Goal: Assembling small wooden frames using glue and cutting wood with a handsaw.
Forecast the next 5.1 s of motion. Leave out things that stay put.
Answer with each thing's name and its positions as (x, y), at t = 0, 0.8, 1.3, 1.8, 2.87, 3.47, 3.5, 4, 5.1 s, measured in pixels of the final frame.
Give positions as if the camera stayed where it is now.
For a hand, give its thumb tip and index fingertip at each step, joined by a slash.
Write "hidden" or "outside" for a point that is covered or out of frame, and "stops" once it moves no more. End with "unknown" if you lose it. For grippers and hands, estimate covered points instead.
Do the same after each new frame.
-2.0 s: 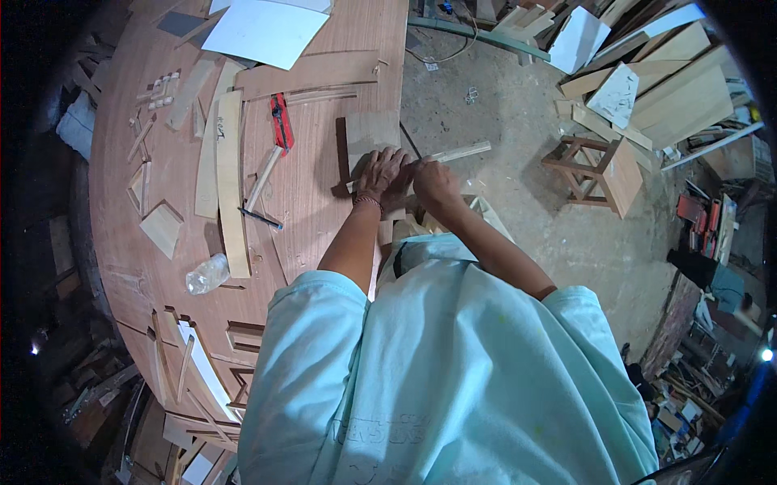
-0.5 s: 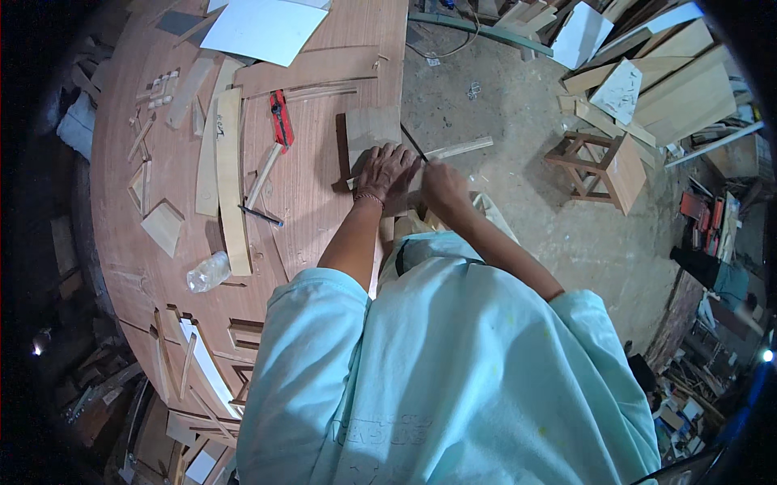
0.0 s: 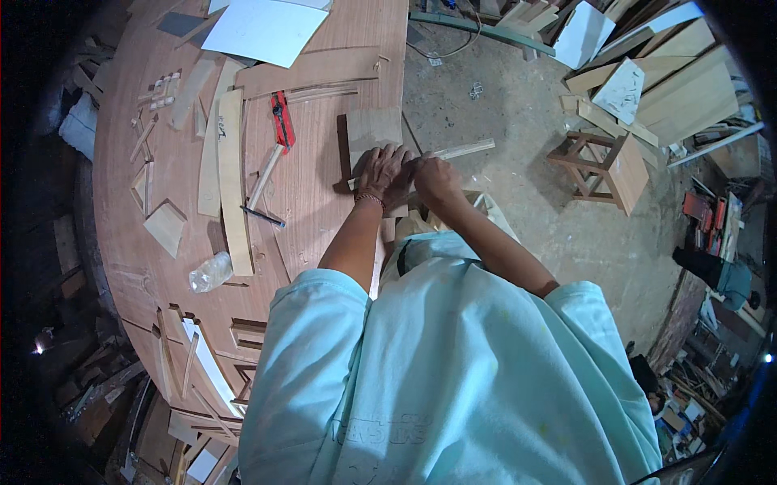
thin dark saw blade: (413, 136) (408, 143) (408, 147) (407, 155) (409, 140) (406, 149) (405, 152) (404, 153) (410, 155)
narrow pale wooden strip: (439, 155) (438, 156) (420, 157) (417, 157) (429, 162) stops
right hand: (422, 174)/(427, 174) (418, 180)/(423, 172) (427, 194)/(432, 190) (427, 184)/(432, 187) (424, 182)/(430, 181) (423, 183)/(427, 184) (419, 181)/(425, 184) (418, 191)/(421, 190) (427, 201)/(431, 196)

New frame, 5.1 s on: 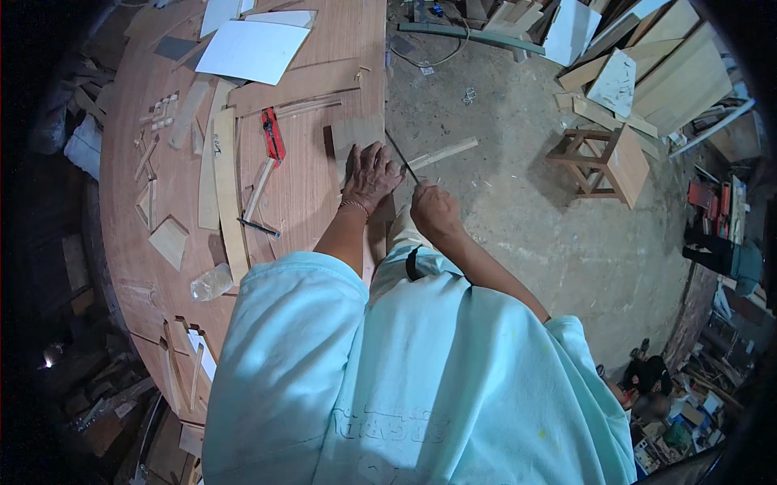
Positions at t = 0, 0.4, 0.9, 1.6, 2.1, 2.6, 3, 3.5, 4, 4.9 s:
thin dark saw blade: (403, 158) (401, 142) (399, 149) (397, 142) (400, 156) (405, 156) (405, 154) (405, 150) (392, 137) (397, 139)
left hand: (396, 175)/(390, 165) (398, 170)/(396, 153) (396, 177)/(394, 165) (392, 176)/(397, 164) (397, 177)/(392, 164) (396, 173)/(393, 164) (397, 169)/(394, 160) (388, 167)/(393, 155) (399, 166)/(394, 154) (393, 164)/(395, 148)
right hand: (422, 202)/(426, 197) (413, 186)/(416, 186) (414, 195)/(416, 196) (412, 182)/(414, 186) (420, 201)/(422, 200) (417, 197)/(420, 201) (422, 199)/(425, 199) (416, 191)/(418, 193) (412, 179)/(413, 181) (405, 174)/(406, 176)

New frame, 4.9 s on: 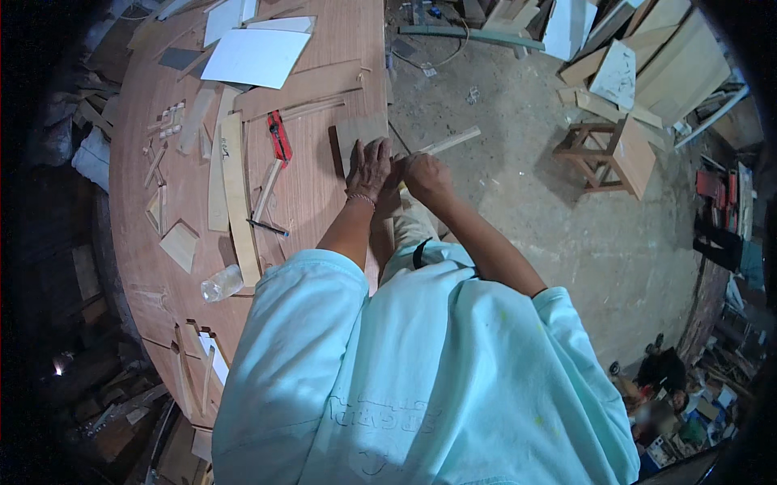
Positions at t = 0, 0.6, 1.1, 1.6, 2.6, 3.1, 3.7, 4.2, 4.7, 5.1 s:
thin dark saw blade: (399, 138) (407, 150) (407, 152) (417, 141) (400, 134) (398, 123) (392, 109) (397, 129) (401, 136) (416, 141)
narrow pale wooden strip: (427, 150) (420, 154) (421, 160) (422, 160) (415, 165) (417, 155) (421, 150) (415, 149) (416, 151) (417, 157)
left hand: (397, 163)/(398, 148) (400, 167)/(394, 157) (400, 173)/(392, 157) (403, 176)/(396, 165) (405, 171)/(396, 164) (406, 163)/(397, 157) (402, 162)/(392, 154) (398, 162)/(389, 150) (397, 165)/(392, 150) (397, 168)/(394, 158)
right hand: (409, 172)/(410, 174) (423, 193)/(429, 192) (429, 193)/(433, 192) (436, 194)/(439, 196) (428, 191)/(432, 194) (422, 183)/(428, 185) (412, 167)/(417, 167) (421, 189)/(425, 182) (423, 196)/(427, 194) (433, 201)/(437, 201)

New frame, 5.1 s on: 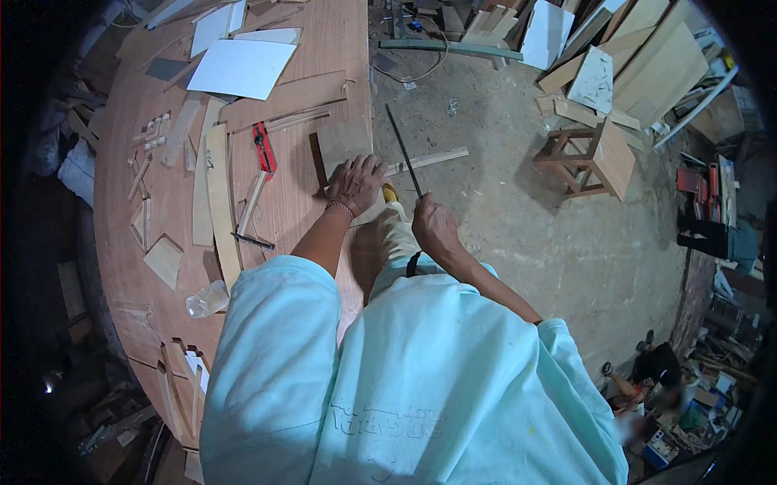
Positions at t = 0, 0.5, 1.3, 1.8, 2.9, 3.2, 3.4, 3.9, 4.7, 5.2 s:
thin dark saw blade: (403, 149) (392, 152) (389, 152) (388, 139) (392, 152) (392, 153) (387, 140) (388, 149) stops
right hand: (421, 209)/(424, 209) (411, 208)/(415, 206) (406, 196)/(408, 197) (400, 191)/(404, 189) (408, 195)/(410, 196) (406, 201)/(409, 201) (398, 187)/(400, 184) (403, 193)/(405, 195) (406, 201)/(410, 201) (403, 196)/(407, 193)

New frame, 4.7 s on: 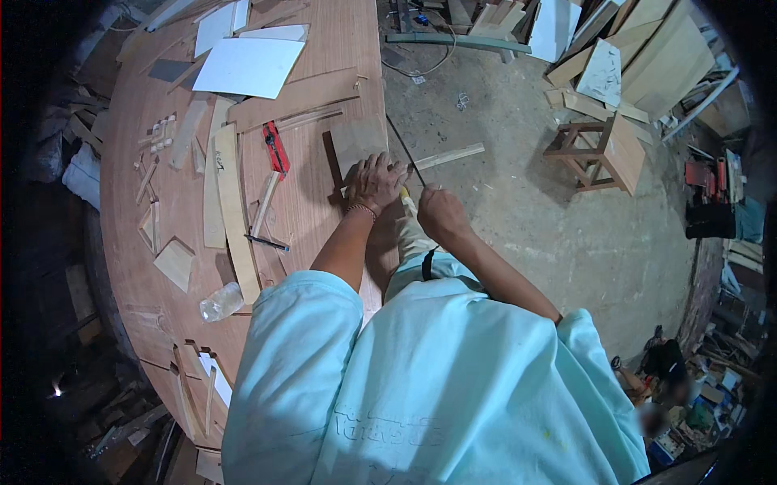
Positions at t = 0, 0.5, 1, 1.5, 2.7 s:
thin dark saw blade: (406, 150) (406, 145) (405, 133) (401, 143) (405, 146)
right hand: (423, 199)/(427, 199) (420, 193)/(424, 191) (414, 182)/(417, 180) (414, 193)/(418, 191) (420, 193)/(424, 190)

